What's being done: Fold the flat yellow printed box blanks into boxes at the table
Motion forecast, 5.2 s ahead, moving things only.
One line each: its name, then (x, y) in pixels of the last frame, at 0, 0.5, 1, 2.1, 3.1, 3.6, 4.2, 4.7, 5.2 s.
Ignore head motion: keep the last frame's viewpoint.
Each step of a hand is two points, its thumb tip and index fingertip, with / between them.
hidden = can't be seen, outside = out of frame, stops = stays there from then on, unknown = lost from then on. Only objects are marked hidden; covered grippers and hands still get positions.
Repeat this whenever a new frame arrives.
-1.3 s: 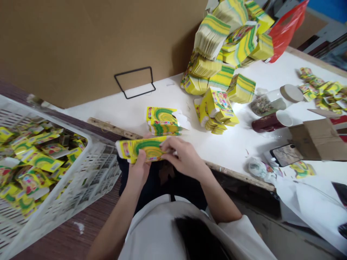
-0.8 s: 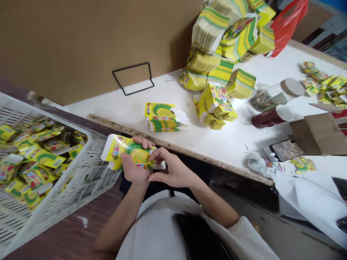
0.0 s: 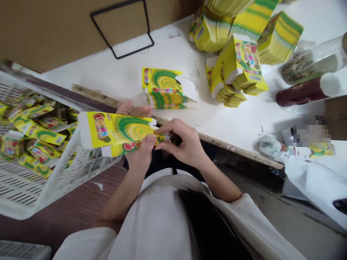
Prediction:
yellow printed box blank: (120, 132) (145, 130) (147, 137) (165, 137) (93, 143) (37, 148) stops
yellow printed box blank: (164, 79) (164, 79) (164, 79) (164, 79) (164, 79) (163, 79) (148, 128) (140, 130) (158, 141)
left hand: (154, 138)/(138, 114) (142, 132)/(147, 125) (100, 150)/(111, 106) (167, 145)/(158, 121) unknown
right hand: (155, 146)/(157, 132) (166, 139)/(168, 132) (176, 136)/(172, 135) (175, 139)/(164, 120) (174, 111)/(177, 93) (177, 89)/(178, 84) (168, 135)/(171, 131) (152, 155)/(156, 133) (178, 139)/(164, 142)

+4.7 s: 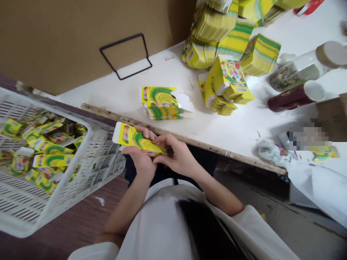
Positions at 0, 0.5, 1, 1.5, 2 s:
yellow printed box blank: (140, 141) (156, 151) (168, 151) (165, 142) (165, 145)
left hand: (126, 145)/(143, 134) (141, 167)/(138, 121) (170, 159)/(166, 140) (166, 153)/(160, 132) (169, 157)/(164, 134)
right hand: (152, 163)/(155, 143) (174, 147)/(162, 151) (168, 144)/(161, 125) (172, 144)/(160, 127) (169, 155)/(166, 136)

